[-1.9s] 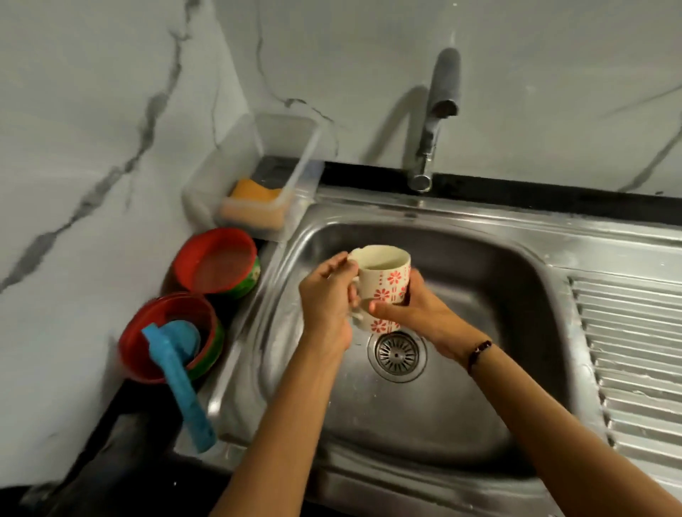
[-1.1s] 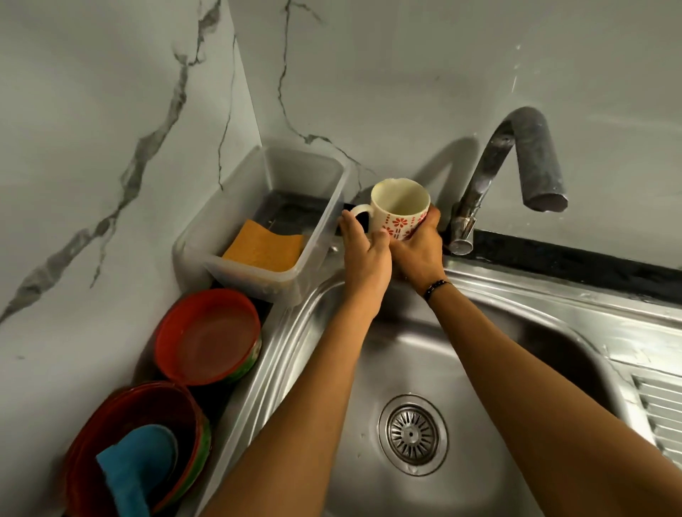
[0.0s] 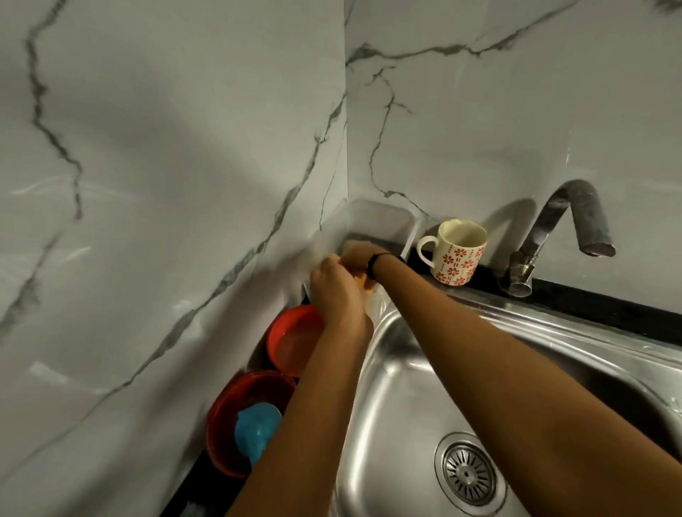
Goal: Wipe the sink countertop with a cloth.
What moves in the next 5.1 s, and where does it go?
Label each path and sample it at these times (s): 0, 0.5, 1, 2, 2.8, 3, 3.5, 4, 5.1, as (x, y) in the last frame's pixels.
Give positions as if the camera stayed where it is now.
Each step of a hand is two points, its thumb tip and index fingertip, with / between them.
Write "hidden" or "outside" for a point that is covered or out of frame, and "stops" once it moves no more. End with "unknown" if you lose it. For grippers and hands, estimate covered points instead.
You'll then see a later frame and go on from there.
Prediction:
orange cloth: (362, 280) (341, 264) (358, 224) outside outside outside outside outside outside
left hand: (332, 265)/(354, 262) (331, 260)/(345, 261) (331, 240)/(336, 244) outside outside outside unknown
right hand: (336, 269)/(342, 276) (354, 281)/(349, 285) (364, 234)/(369, 225) outside unknown

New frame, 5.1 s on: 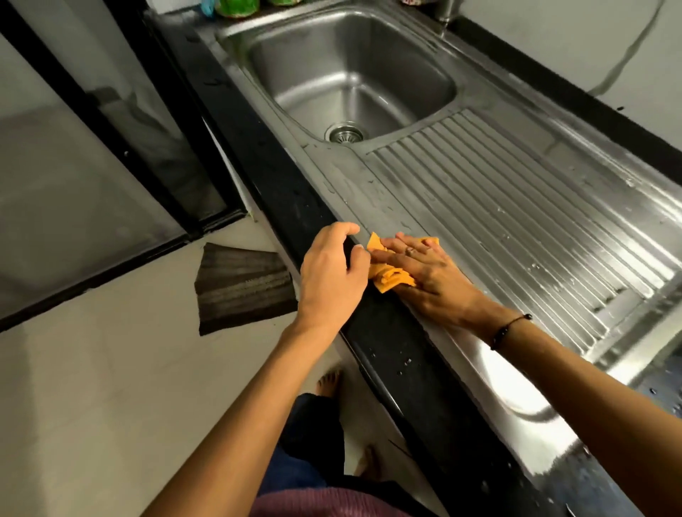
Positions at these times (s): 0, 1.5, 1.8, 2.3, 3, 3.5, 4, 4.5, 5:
orange cloth: (392, 264) (257, 98) (231, 63) (230, 40) (233, 40) (244, 21) (246, 63) (216, 27) (220, 30)
left hand: (357, 240)/(356, 221) (224, 66)/(238, 68) (202, 29)/(217, 37) (199, 13)/(211, 15) (194, 9)/(209, 21) (199, 7)/(215, 20) (202, 16)/(226, 37) (203, 20)/(216, 22) (188, 9)/(205, 19)
right hand: (390, 280)/(371, 247) (253, 101)/(245, 88) (225, 65)/(221, 50) (210, 41)/(219, 23) (215, 32)/(230, 27) (229, 27)/(248, 9) (243, 77)/(236, 61) (203, 29)/(217, 27) (203, 32)/(215, 28)

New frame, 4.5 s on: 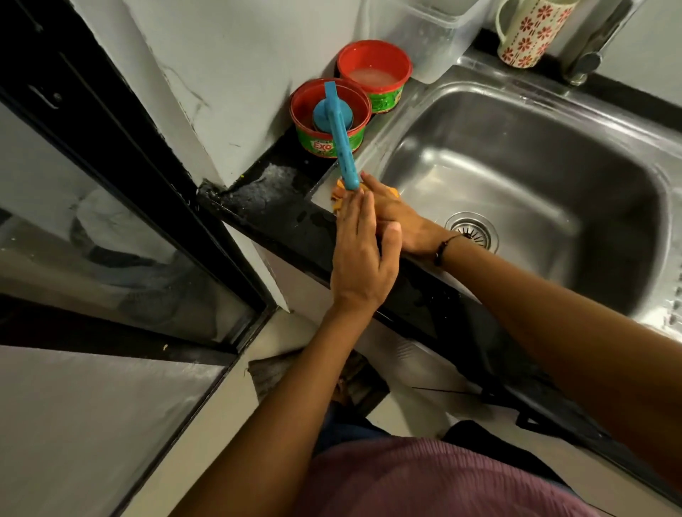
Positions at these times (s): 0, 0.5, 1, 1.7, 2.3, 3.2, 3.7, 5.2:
orange cloth: (357, 196) (358, 197) (457, 274) outside outside outside outside outside
left hand: (391, 220)/(365, 194) (363, 211)/(345, 194) (371, 237)/(370, 215) (558, 315)/(558, 296) (666, 334)/(650, 328) outside outside outside
right hand: (354, 213)/(340, 187) (347, 212)/(331, 187) (458, 292)/(431, 250) outside/(648, 368) outside outside outside outside

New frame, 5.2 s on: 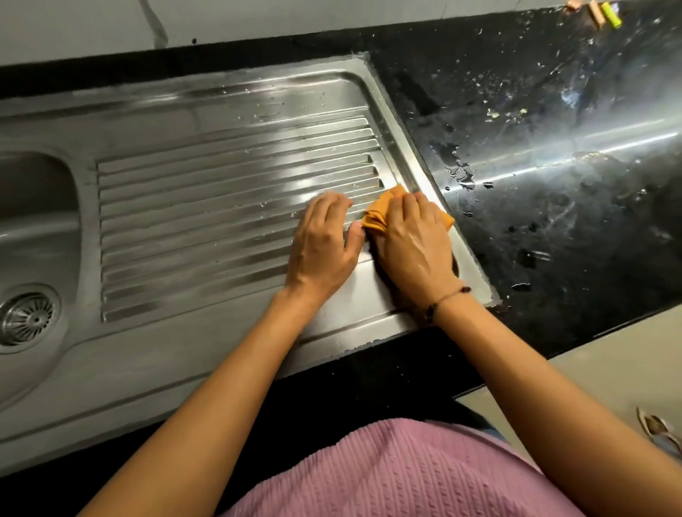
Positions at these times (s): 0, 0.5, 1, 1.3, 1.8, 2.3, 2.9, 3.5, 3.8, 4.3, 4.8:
orange cloth: (400, 210) (399, 201) (381, 163) (374, 156) (350, 108) (322, 112) (326, 92) (246, 112) (219, 104) (80, 128) (59, 138)
left hand: (352, 219)/(346, 207) (335, 184)/(327, 174) (325, 171)/(318, 166) (324, 171)/(313, 165) (311, 145)/(300, 144) (276, 131)/(272, 135) (254, 135)/(256, 138) (177, 146)/(161, 139) (109, 159)/(93, 157) (80, 185)/(80, 168) (24, 170)/(16, 165)
right hand: (380, 224)/(402, 210) (364, 197)/(396, 173) (366, 176)/(375, 165) (349, 173)/(370, 149) (334, 124)/(339, 107) (317, 131)/(295, 97) (339, 106)/(307, 103) (256, 121)/(225, 124) (225, 111)/(197, 118) (88, 146)/(55, 140) (66, 151)/(27, 142)

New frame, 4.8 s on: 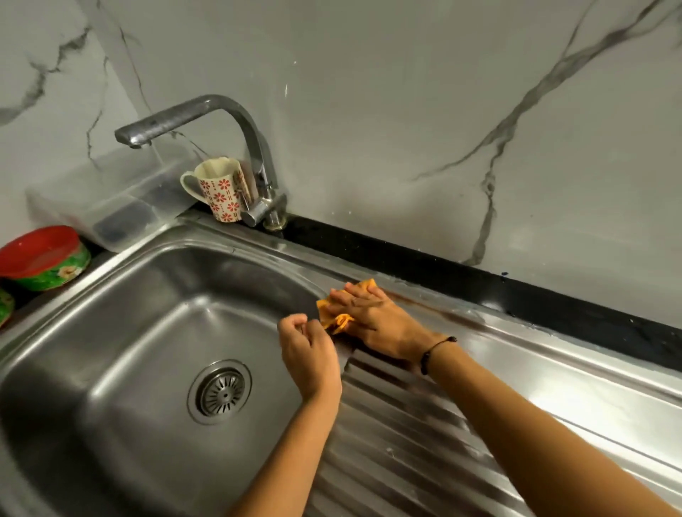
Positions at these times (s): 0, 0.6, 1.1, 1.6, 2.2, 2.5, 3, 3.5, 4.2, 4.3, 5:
orange cloth: (344, 307) (312, 292) (289, 279) (334, 286) (311, 272) (327, 290) (470, 370) outside (518, 442) (510, 439) (581, 477)
left hand: (306, 323)/(305, 314) (306, 318)/(303, 310) (307, 314)/(295, 307) (305, 314)/(298, 307) (303, 318)/(298, 310) (308, 338)/(304, 331) (442, 431)/(418, 404) outside outside/(515, 459) outside/(510, 466) outside/(540, 472)
right hand: (341, 321)/(323, 298) (305, 318)/(289, 285) (283, 297)/(268, 276) (313, 335)/(303, 294) (300, 317)/(277, 286) (304, 328)/(297, 298) (445, 402)/(432, 357) outside (507, 498)/(467, 430) (502, 488)/(460, 436) outside/(523, 470)

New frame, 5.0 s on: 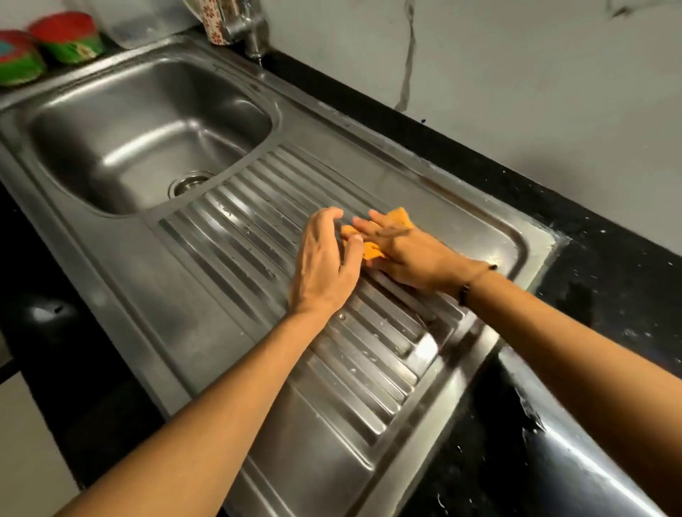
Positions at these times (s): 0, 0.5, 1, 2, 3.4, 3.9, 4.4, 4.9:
orange cloth: (380, 235) (387, 256) (269, 162) hidden (305, 274) (307, 291) (373, 419) (265, 292)
left hand: (357, 234)/(345, 213) (290, 195)/(291, 193) (222, 145)/(225, 144) (217, 146)/(219, 142) (250, 275)/(255, 264) (274, 327)/(282, 318) (271, 359)/(283, 357) (205, 302)/(212, 297)
right hand: (363, 256)/(345, 224) (377, 276)/(360, 242) (253, 183)/(247, 151) (226, 148)/(238, 157) (302, 293)/(279, 265) (290, 331)/(273, 289) (374, 460)/(338, 411) (246, 325)/(229, 292)

